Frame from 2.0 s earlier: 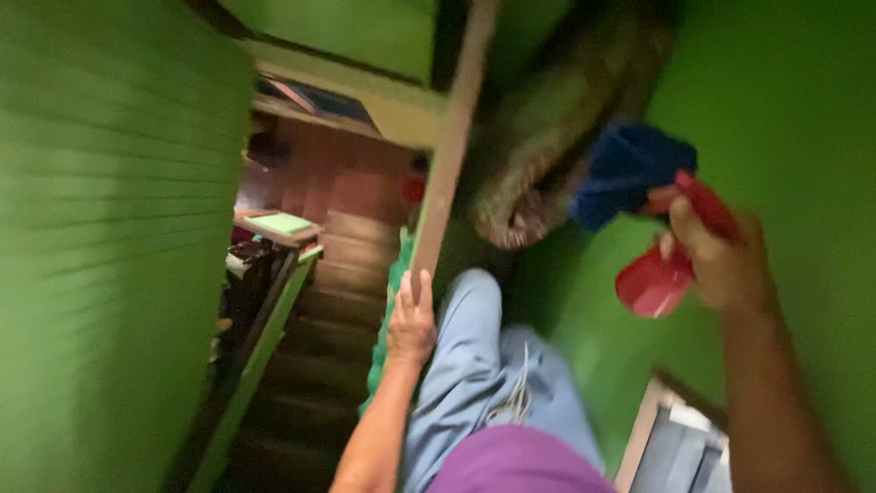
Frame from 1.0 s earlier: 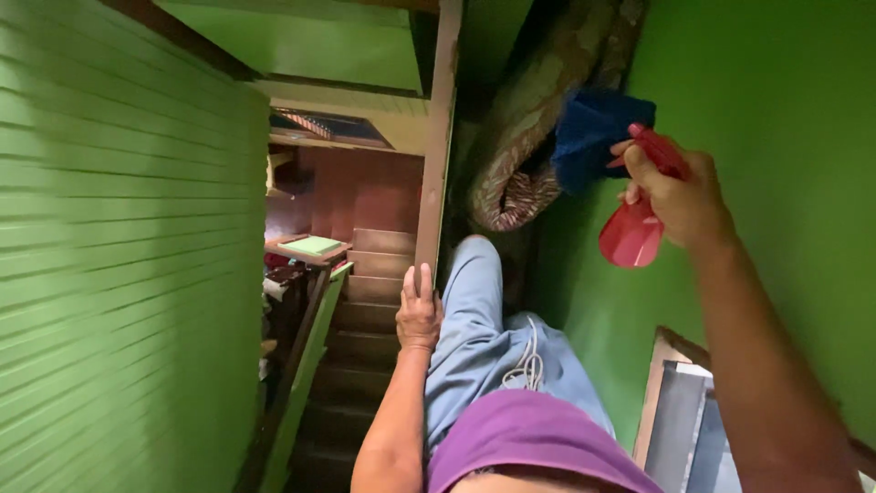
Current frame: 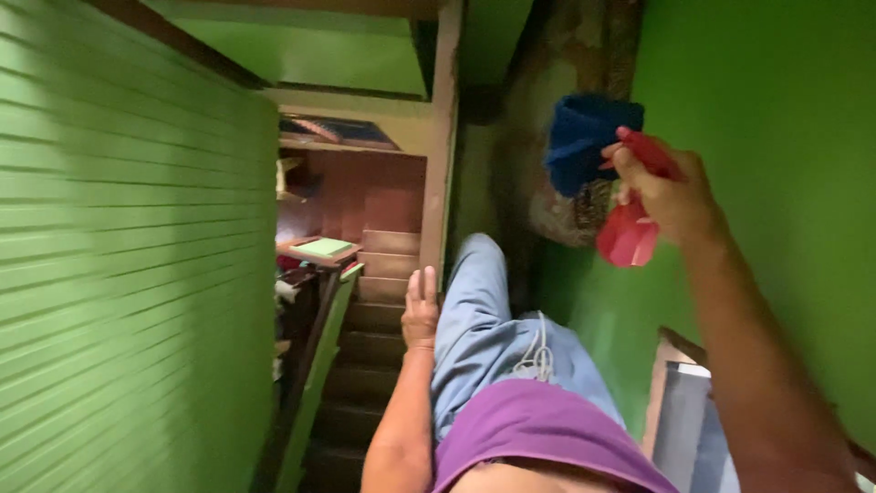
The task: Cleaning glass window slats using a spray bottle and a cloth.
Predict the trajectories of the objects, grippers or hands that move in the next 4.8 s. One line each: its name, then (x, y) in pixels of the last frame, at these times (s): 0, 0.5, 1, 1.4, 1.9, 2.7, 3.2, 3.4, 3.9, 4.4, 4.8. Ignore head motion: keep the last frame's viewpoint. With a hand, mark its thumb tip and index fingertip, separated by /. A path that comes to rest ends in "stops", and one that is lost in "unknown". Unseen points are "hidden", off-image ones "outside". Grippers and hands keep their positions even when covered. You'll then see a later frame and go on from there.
red spray bottle: (634, 208) (632, 210) (644, 208) (648, 201) (653, 202) (664, 197) (584, 90) (533, 15) outside outside outside
blue cloth: (589, 140) (588, 141) (598, 136) (602, 131) (612, 133) (630, 124) (525, 34) outside outside outside outside
left hand: (429, 294)/(428, 265) (441, 295)/(428, 267) (441, 295)/(414, 265) (446, 289)/(407, 263) (440, 285)/(411, 266) (435, 281)/(415, 263) (437, 279)/(419, 266) (438, 258)/(418, 261) (446, 247)/(421, 241) (435, 250)/(419, 241) (358, 123)/(336, 113)
right hand: (619, 153)/(608, 158) (625, 155)/(619, 141) (638, 153)/(628, 157) (646, 143)/(638, 144) (651, 141)/(642, 146) (667, 137)/(657, 141) (565, 36)/(559, 47) outside outside outside outside

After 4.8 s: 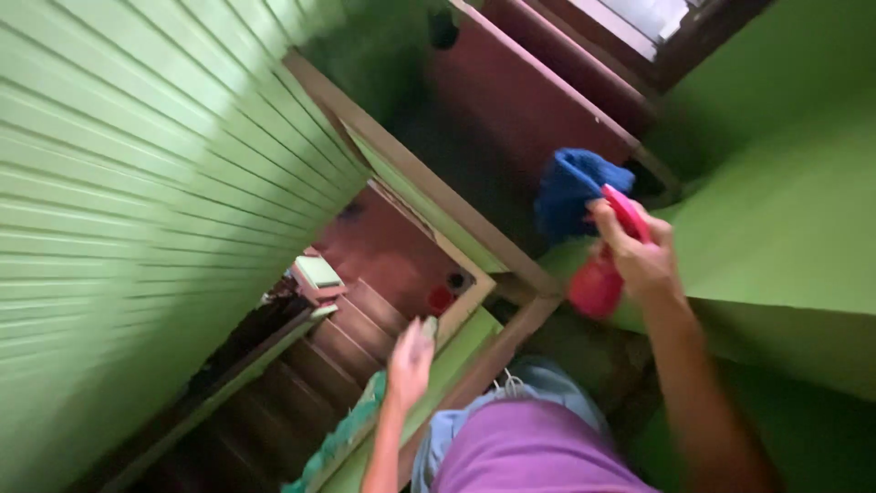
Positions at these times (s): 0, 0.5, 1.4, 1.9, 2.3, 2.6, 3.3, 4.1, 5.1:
red spray bottle: (605, 263) (566, 227) (580, 245) (582, 233) (619, 236) (621, 236) (605, 237) (608, 236) (616, 233)
blue cloth: (578, 190) (537, 157) (546, 199) (550, 182) (583, 176) (586, 180) (575, 183) (573, 190) (579, 190)
left hand: (429, 346)/(417, 321) (516, 167)/(540, 168) (511, 263)/(507, 254) (449, 453)/(443, 444) (454, 457)/(447, 465) (462, 468)/(454, 474) (505, 460)/(498, 449) (507, 367)/(493, 339) (538, 337)/(526, 309)
right hand: (602, 209)/(595, 204) (548, 178)/(534, 182) (567, 203)/(560, 204) (573, 190)/(568, 195) (617, 180)/(609, 182) (620, 185)/(610, 190) (603, 199)/(595, 203) (607, 202)/(598, 202) (615, 194)/(606, 195)

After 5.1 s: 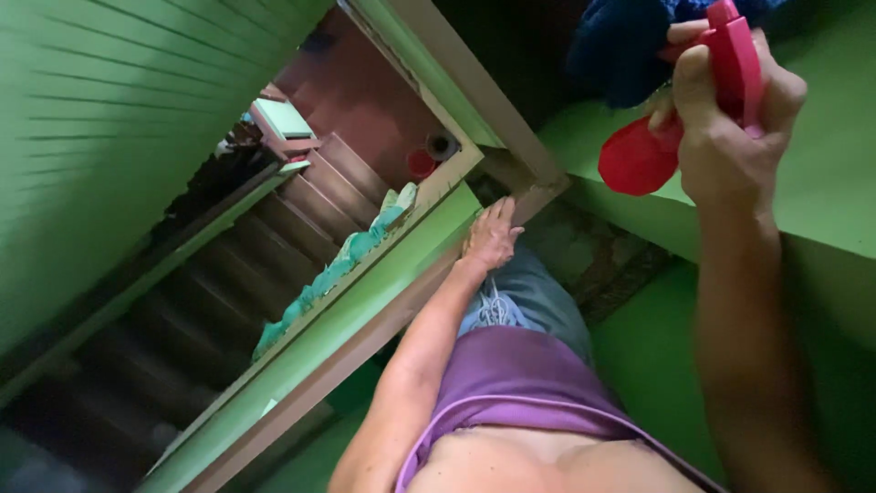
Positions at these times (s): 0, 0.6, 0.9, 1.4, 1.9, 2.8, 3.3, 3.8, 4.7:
red spray bottle: (671, 123) (670, 117) (660, 88) outside outside outside (565, 3) (602, 85) (641, 128)
blue cloth: (635, 44) outside outside outside outside outside (503, 19) (529, 95) (554, 105)
left hand: (519, 229)/(511, 197) (520, 230)/(512, 196) (518, 227)/(510, 192) outside outside outside (491, 32)/(479, 1) (517, 106)/(510, 73) (544, 121)/(533, 82)
right hand: (694, 57)/(674, 57) (692, 38)/(682, 28) (669, 3)/(665, 2) outside outside outside outside outside/(581, 9) (655, 47)/(643, 46)

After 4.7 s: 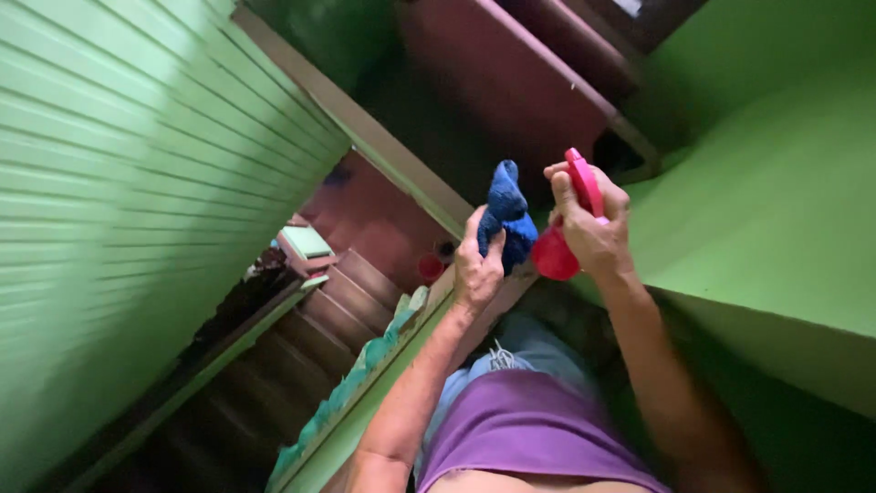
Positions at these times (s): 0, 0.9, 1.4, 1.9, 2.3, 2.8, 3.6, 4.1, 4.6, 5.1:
red spray bottle: (564, 227) (590, 257) (560, 313) (537, 316) (526, 308) (488, 306) (465, 330) (451, 331) (425, 329) (404, 337)
blue cloth: (506, 216) (466, 293) (474, 289) (496, 290) (492, 282) (479, 270) (460, 295) (447, 300) (421, 297) (400, 306)
left hand: (501, 228)/(488, 202) (456, 308)/(456, 276) (472, 301)/(458, 278) (502, 317)/(481, 282) (539, 359)/(513, 288) (455, 308)/(504, 273) (479, 324)/(459, 306) (465, 321)/(441, 297) (440, 318)/(411, 295) (418, 332)/(402, 320)
right hand: (556, 176)/(551, 175) (573, 206)/(561, 206) (529, 276)/(517, 264) (518, 277)/(514, 268) (504, 285)/(510, 263) (451, 320)/(489, 264) (505, 319)/(505, 308) (538, 383)/(540, 379) (555, 395)/(566, 404) (552, 419)/(573, 438)

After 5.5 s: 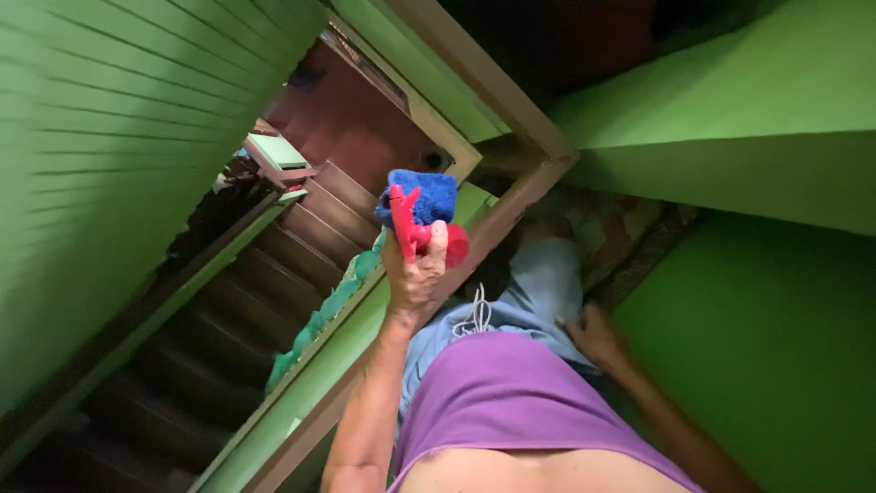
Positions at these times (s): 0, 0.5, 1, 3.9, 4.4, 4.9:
red spray bottle: (423, 234) (420, 245) (424, 254) (436, 247) (437, 243) (445, 248)
blue cloth: (420, 197) (417, 211) (411, 230) (408, 236) (411, 231) (415, 235)
left hand: (442, 225)/(419, 211) (438, 236)/(411, 211) (440, 247)/(422, 239) (443, 252)/(420, 237) (443, 250)/(420, 237) (449, 255)/(423, 234)
right hand: (558, 318)/(581, 321) (564, 316)/(570, 320) (600, 269)/(587, 301) unknown

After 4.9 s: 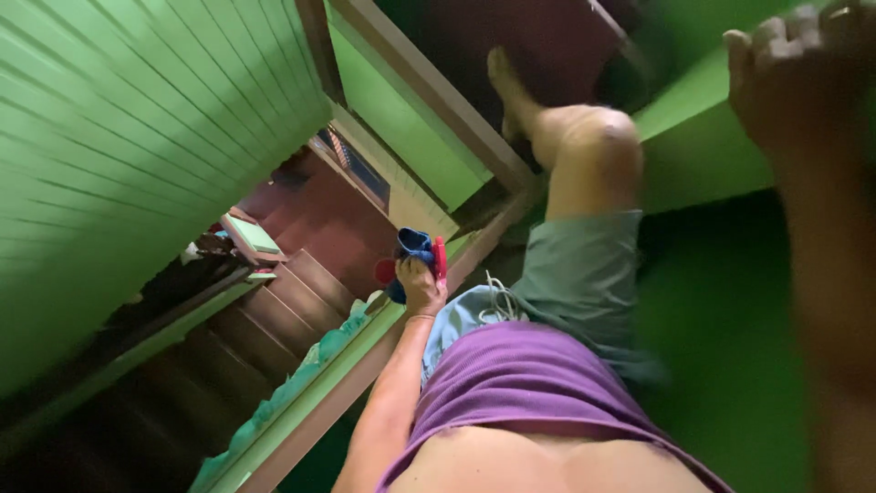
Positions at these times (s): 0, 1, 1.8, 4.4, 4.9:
left hand: (443, 272)/(421, 249) (452, 263)/(424, 247) (449, 265)/(420, 247) (440, 263)/(411, 251) (434, 249)/(410, 245)
right hand: (753, 66)/(783, 58) (763, 59)/(805, 64) outside unknown

